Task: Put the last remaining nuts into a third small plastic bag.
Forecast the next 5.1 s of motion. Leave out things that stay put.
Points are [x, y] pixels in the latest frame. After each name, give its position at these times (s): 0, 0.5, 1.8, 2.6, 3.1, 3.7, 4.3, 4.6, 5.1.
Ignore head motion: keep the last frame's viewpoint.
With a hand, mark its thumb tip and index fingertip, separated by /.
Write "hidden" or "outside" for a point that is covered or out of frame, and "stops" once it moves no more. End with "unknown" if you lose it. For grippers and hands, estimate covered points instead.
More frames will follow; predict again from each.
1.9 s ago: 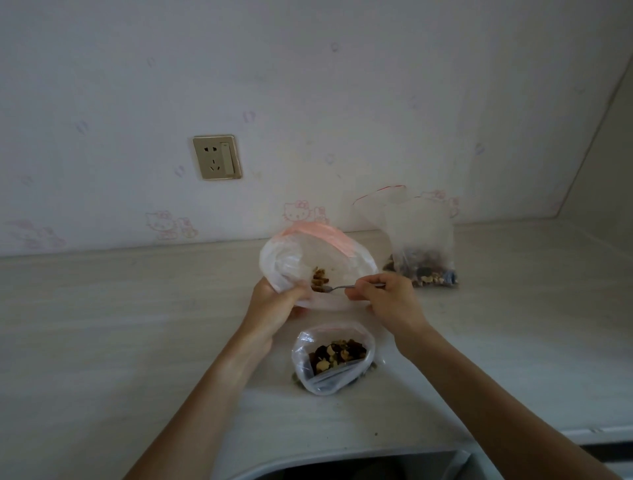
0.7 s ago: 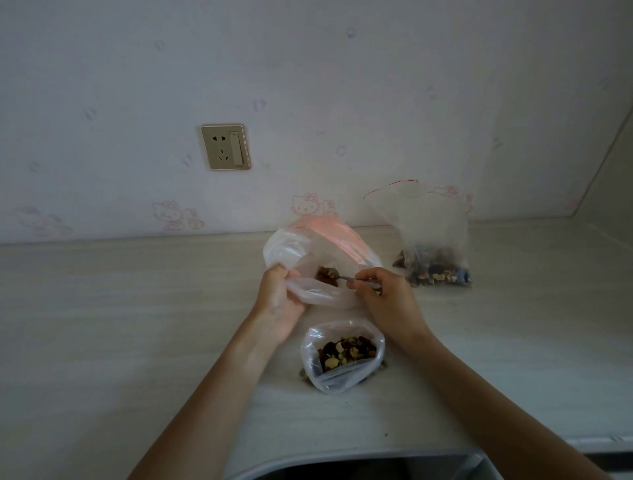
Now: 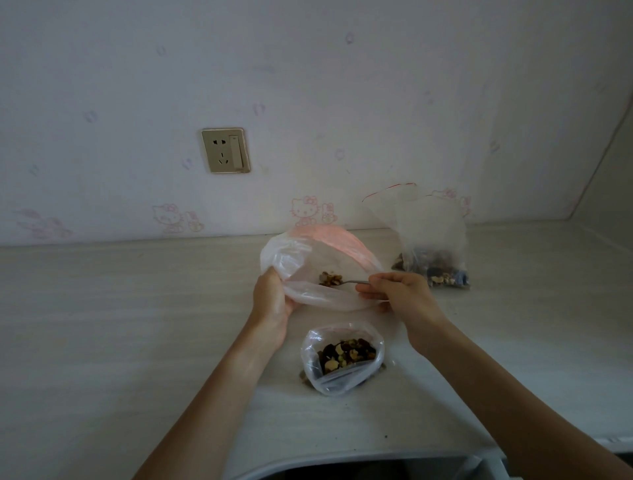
metal spoon: [357, 282] [357, 278] [401, 356] [363, 271] [359, 264] [346, 263] [347, 267] [348, 263] [370, 263]
bowl lined with a white and pink plastic bag: [322, 267] [324, 267] [324, 280] [327, 248] [329, 246] [323, 252] [312, 251] [312, 250] [296, 263]
left hand: [284, 269]/[299, 255] [294, 278]/[290, 271] [314, 319]/[294, 342] [327, 267]/[302, 271] [318, 266]/[321, 273] [310, 276]/[318, 275] [280, 251]/[298, 249] [287, 247]/[298, 262] [276, 265]/[253, 277]
right hand: [374, 279]/[367, 281] [381, 270]/[373, 273] [410, 321]/[400, 320] [371, 271]/[367, 271] [365, 266]/[362, 266] [351, 266]/[346, 267] [357, 270]/[354, 268] [364, 267]/[360, 265] [386, 260]/[382, 258]

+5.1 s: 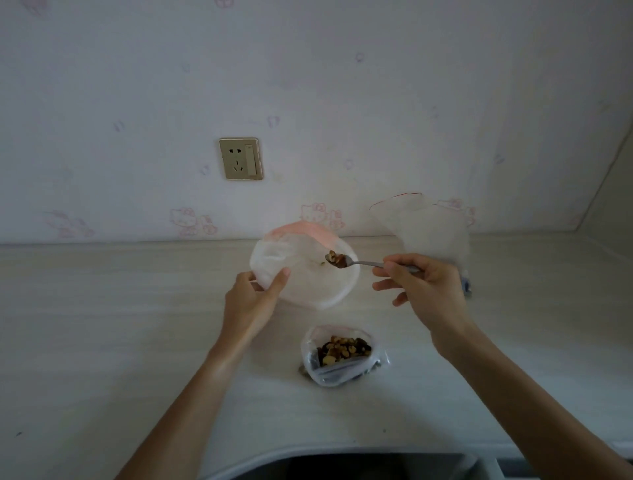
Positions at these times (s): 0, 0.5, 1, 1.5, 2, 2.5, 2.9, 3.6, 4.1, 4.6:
metal spoon: [371, 263] [400, 346] [393, 391] [348, 278] [336, 292] [338, 301] stops
bowl lined with a white and pink plastic bag: [305, 265] [303, 289] stops
small clear zip bag with nuts: [340, 355] [340, 355] [342, 349] [333, 338] [333, 339] [333, 341] [339, 333] [344, 321] [334, 324] [344, 316]
left hand: [286, 266]/[264, 278] [304, 313]/[302, 340] [310, 323]/[312, 340] [305, 312]/[307, 327] [307, 312]/[311, 325] [299, 323]/[305, 349] [326, 325]/[326, 331] [319, 309]/[326, 311] [293, 299]/[300, 300] [315, 297]/[327, 297]
right hand: [390, 264]/[386, 262] [414, 311]/[406, 311] [396, 343]/[382, 338] [366, 267]/[360, 266] [353, 284]/[352, 276] [372, 322]/[372, 339] [359, 338]/[359, 337] [384, 299]/[359, 308] [386, 303]/[387, 304] [390, 296]/[367, 302]

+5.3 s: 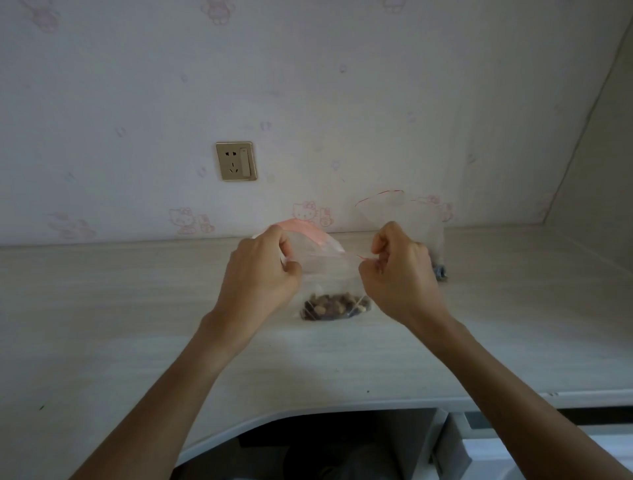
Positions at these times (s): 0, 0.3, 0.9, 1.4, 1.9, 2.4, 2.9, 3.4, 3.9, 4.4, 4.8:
small clear zip bag with nuts: [331, 287] [334, 289] [343, 286] [328, 281] [333, 278] [337, 269] [330, 274] [331, 280] [332, 282] [327, 282] [332, 283]
left hand: [287, 260]/[287, 260] [311, 259]/[311, 270] [300, 261]/[296, 252] [317, 250]/[303, 248] [298, 235]/[297, 232] [322, 217]/[321, 221] [292, 227]/[300, 221] [328, 282]/[327, 256] [323, 244]/[318, 256] [324, 232]/[311, 241] [329, 247]/[308, 250]
right hand: [378, 262]/[378, 259] [371, 259]/[366, 268] [385, 266]/[392, 257] [359, 252]/[359, 252] [352, 244]/[359, 237] [348, 216]/[354, 218] [351, 225]/[336, 215] [358, 251]/[339, 252] [347, 270]/[337, 243] [339, 230]/[339, 235] [340, 220]/[338, 230]

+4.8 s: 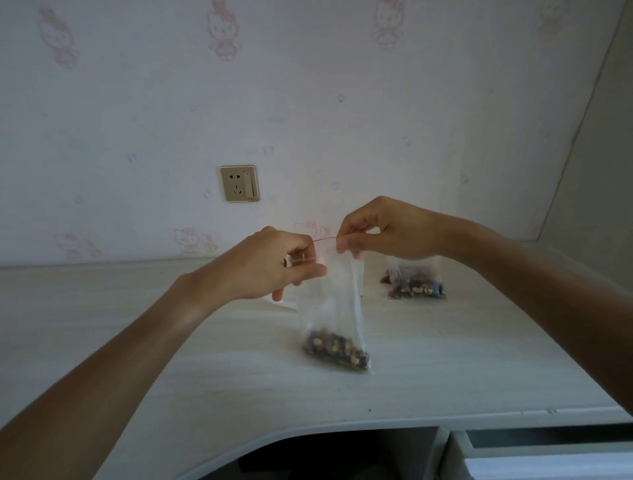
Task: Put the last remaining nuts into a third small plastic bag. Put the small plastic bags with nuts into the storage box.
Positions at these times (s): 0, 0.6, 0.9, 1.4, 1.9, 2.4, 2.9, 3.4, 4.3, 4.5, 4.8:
small clear zip bag with nuts: [333, 303] [336, 301] [339, 309] [339, 306] [330, 304] [331, 303] [423, 279] [420, 266] stops
left hand: [330, 268]/[310, 271] [314, 259]/[298, 257] [332, 271]/[312, 268] [315, 268]/[300, 258] [289, 258]/[282, 241] [309, 315]/[308, 325] [344, 334]/[344, 331] [339, 339]/[342, 336] outside/[300, 466] outside outside
right hand: [340, 242]/[339, 252] [357, 256]/[363, 255] [339, 268]/[334, 264] [353, 263]/[364, 254] [363, 247]/[363, 229] [338, 324]/[343, 312] [445, 290]/[429, 303] [435, 271]/[431, 282] [397, 458]/[380, 450] [375, 465]/[357, 456] [322, 397]/[312, 407]

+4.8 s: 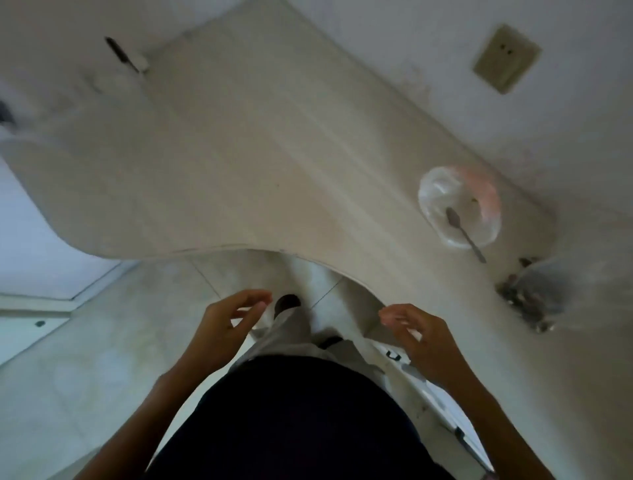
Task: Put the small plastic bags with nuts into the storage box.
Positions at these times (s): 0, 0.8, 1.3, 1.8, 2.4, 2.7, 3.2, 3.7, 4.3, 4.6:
clear storage box with black latches: [74, 109] [74, 109] [74, 109] [74, 109] [74, 109] [74, 109] [72, 94] [39, 151] [153, 288] [237, 323]
left hand: [261, 306]/[271, 297] [92, 248]/[96, 238] [26, 225]/[38, 217] outside outside outside outside/[19, 112] [3, 93]/[34, 114] [155, 195]/[149, 205] [242, 222]/[238, 236]
right hand: [390, 321]/[382, 320] [170, 174]/[161, 178] [98, 142]/[92, 147] [2, 175]/outside outside [32, 54]/[48, 55] [115, 62]/[132, 65] [24, 179]/[55, 189] [121, 376]/[152, 388] [214, 424]/[247, 435]

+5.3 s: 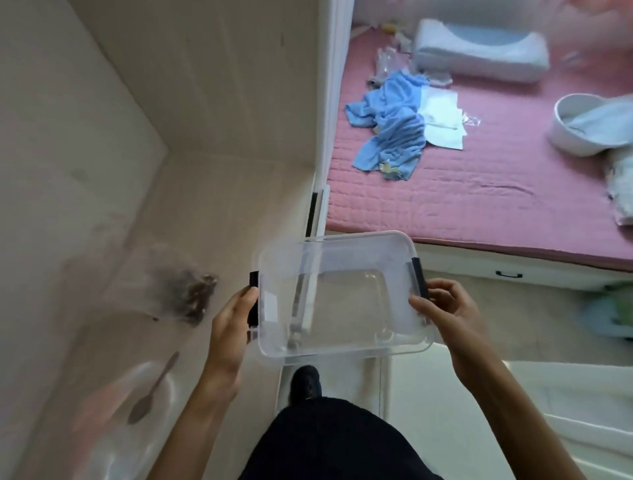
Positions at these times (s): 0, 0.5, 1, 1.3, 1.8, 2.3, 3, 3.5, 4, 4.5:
small clear zip bag with nuts: [168, 289] [168, 289] [168, 289] [168, 289] [168, 289] [168, 289] [168, 289] [168, 289] [177, 283] [187, 293]
clear storage box with black latches: [341, 295] [368, 237] [315, 166] [275, 185] [228, 198] [231, 185] stops
left hand: [256, 290]/[266, 285] [296, 215]/[304, 220] [245, 185]/[252, 179] [217, 238]/[227, 232] [223, 255]/[231, 257] [280, 204]/[284, 207] [272, 243]/[273, 249] [134, 283]/[99, 274] [148, 296]/[143, 303] [175, 304]/[155, 306]
right hand: [410, 300]/[421, 287] [430, 245]/[444, 239] [363, 141]/[369, 131] [310, 140]/[310, 130] [219, 145]/[216, 135] [177, 159]/[169, 165] [179, 192]/[167, 188] [155, 256]/[113, 250] [171, 250]/[178, 242] [174, 281]/[175, 284]

